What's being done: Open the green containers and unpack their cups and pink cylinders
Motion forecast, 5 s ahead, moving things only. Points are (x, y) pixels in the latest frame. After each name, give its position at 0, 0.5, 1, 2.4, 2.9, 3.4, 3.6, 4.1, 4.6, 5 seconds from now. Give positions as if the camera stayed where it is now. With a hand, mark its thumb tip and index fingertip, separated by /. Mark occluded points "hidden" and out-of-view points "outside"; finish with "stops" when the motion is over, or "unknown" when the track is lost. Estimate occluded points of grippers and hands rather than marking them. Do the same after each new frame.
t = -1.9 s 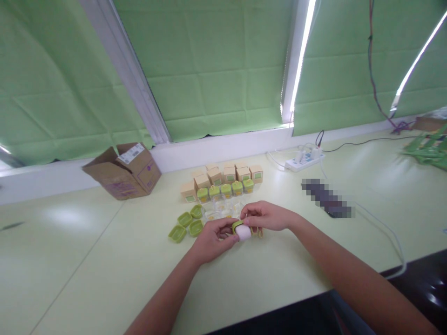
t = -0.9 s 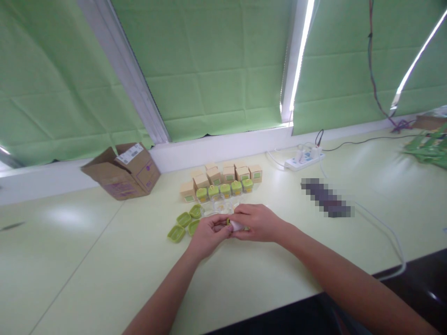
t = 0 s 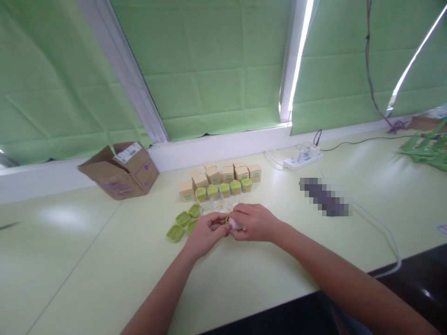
green container lid: (228, 221) (228, 220) (232, 225) (240, 247) (237, 252) (237, 252) (238, 251) (235, 242) (233, 245) (231, 245)
pink cylinder: (235, 224) (236, 216) (249, 194) (275, 207) hidden hidden hidden (277, 208) stops
left hand: (229, 229)/(233, 218) (234, 229)/(232, 212) (232, 235)/(232, 219) (234, 259)/(238, 242) (235, 272)/(235, 248) (234, 274)/(237, 248) (235, 269)/(236, 248) (236, 254)/(232, 246) (238, 257)/(223, 249) (237, 257)/(222, 250)
right hand: (233, 229)/(231, 221) (234, 225)/(231, 212) (249, 197)/(246, 187) (273, 216)/(271, 202) (266, 205)/(269, 195) (246, 229)/(256, 233) (247, 226)/(256, 232) (241, 241)/(239, 239) (239, 252)/(236, 250) (237, 250)/(240, 252)

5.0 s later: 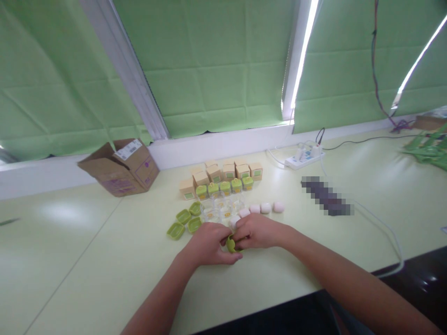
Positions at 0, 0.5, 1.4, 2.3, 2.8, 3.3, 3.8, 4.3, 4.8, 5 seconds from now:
green container lid: (232, 244) (231, 244) (230, 244) (229, 245) (228, 241) (226, 239) (217, 235) (208, 236) (199, 231) (198, 230)
small yellow loop: hidden hidden hidden hidden hidden (232, 231) (245, 220) (251, 225) stops
left hand: (238, 255)/(223, 248) (236, 255)/(222, 249) (234, 253)/(222, 248) (233, 254)/(220, 249) (229, 250)/(217, 245) (225, 248)/(214, 244) (219, 245)/(205, 240) (209, 246)/(202, 237) (198, 241)/(189, 239) (198, 239)/(186, 237)
right hand: (238, 249)/(240, 251) (238, 248)/(243, 250) (236, 246)/(242, 248) (238, 244)/(239, 249) (237, 239)/(238, 243) (237, 228)/(238, 231) (249, 215)/(250, 218) (261, 222)/(261, 226) stops

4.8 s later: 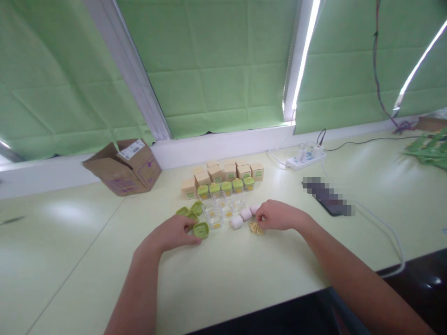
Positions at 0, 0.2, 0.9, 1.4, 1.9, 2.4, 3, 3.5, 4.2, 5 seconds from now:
green container lid: (249, 181) (249, 181) (249, 181) (249, 181) (249, 181) (249, 181) (248, 181) (249, 181) (250, 183) (239, 214)
clear cup with yellow label: (249, 188) (249, 188) (249, 188) (249, 188) (249, 188) (249, 188) (248, 188) (249, 188) (250, 191) (239, 224)
left hand: (200, 240)/(191, 237) (200, 238)/(189, 236) (225, 231)/(216, 236) (230, 237)/(221, 242) (232, 239)/(222, 244) (232, 239)/(223, 244) (231, 238)/(222, 244) (231, 238)/(222, 244) (231, 239)/(222, 245) (233, 238)/(220, 234)
right hand: (263, 224)/(263, 227) (262, 224)/(262, 227) (253, 218)/(263, 224) (250, 219)/(260, 225) (252, 204)/(254, 207) (254, 197)/(250, 187) (250, 190)/(250, 177) (249, 189)/(252, 180) (249, 190)/(251, 182) (241, 229)/(240, 214)

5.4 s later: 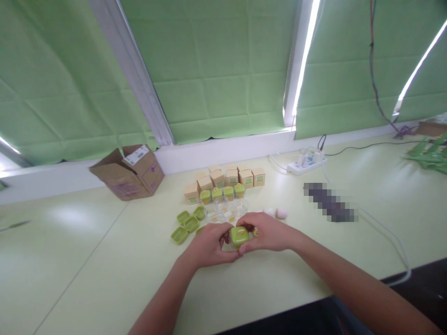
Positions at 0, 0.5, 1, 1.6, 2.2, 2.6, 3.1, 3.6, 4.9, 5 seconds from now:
green container lid: (239, 234) (240, 243) (240, 243) (241, 242) (241, 242) (242, 240) (246, 232) (250, 242) stops
clear cup with yellow label: (240, 245) (240, 253) (240, 255) (240, 253) (240, 253) (239, 251) (236, 248) (228, 243) stops
left hand: (239, 252)/(230, 244) (239, 260)/(230, 249) (239, 262)/(230, 250) (239, 261)/(229, 250) (238, 259)/(229, 249) (238, 258)/(227, 248) (233, 258)/(231, 246) (226, 254)/(220, 243) (220, 224)/(213, 233) (218, 221)/(210, 232)
right hand: (241, 256)/(239, 234) (242, 241)/(242, 242) (244, 240)/(245, 242) (244, 238)/(246, 241) (245, 237)/(247, 241) (245, 235)/(246, 237) (251, 226)/(251, 229) (252, 232)/(257, 236) (252, 223)/(255, 230) (253, 220)/(257, 227)

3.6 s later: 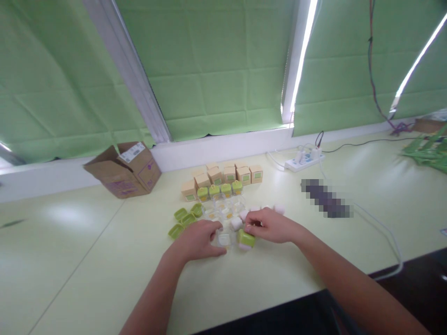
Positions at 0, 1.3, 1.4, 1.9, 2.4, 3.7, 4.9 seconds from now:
left hand: (222, 250)/(217, 240) (217, 221)/(209, 230) (214, 218)/(207, 229) (214, 219)/(207, 229) (214, 220)/(207, 230) (222, 227)/(215, 232) (236, 247)/(240, 232)
right hand: (248, 229)/(253, 233) (248, 220)/(252, 226) (250, 217)/(253, 223) (253, 216)/(257, 221) (252, 216)/(258, 222) (249, 254)/(237, 233) (244, 240)/(242, 225)

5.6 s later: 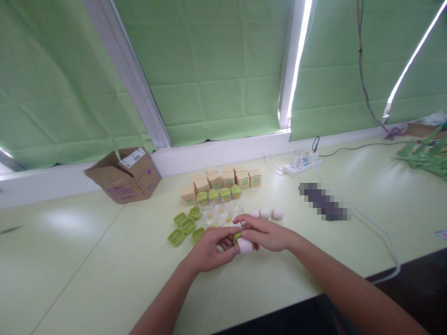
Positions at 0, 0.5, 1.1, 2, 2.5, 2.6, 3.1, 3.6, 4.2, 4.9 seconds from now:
green container lid: (238, 238) (235, 232) (233, 232) (233, 233) (232, 231) stops
pink cylinder: (245, 246) (240, 236) (241, 236) (240, 238) (240, 236) (241, 234) (240, 229) (240, 228) (239, 229) (243, 222)
left hand: (237, 249)/(245, 233) (235, 240)/(239, 229) (235, 237)/(238, 229) (233, 241)/(241, 236) (234, 239)/(240, 232) (233, 237)/(239, 228) (238, 240)/(239, 222) stops
right hand: (243, 234)/(234, 226) (240, 246)/(234, 224) (238, 250)/(230, 229) (240, 243)/(238, 236) (240, 240)/(234, 231) (241, 239)/(234, 229) (238, 243)/(234, 221) (239, 240)/(233, 222) (239, 241)/(232, 224) (242, 233)/(240, 219)

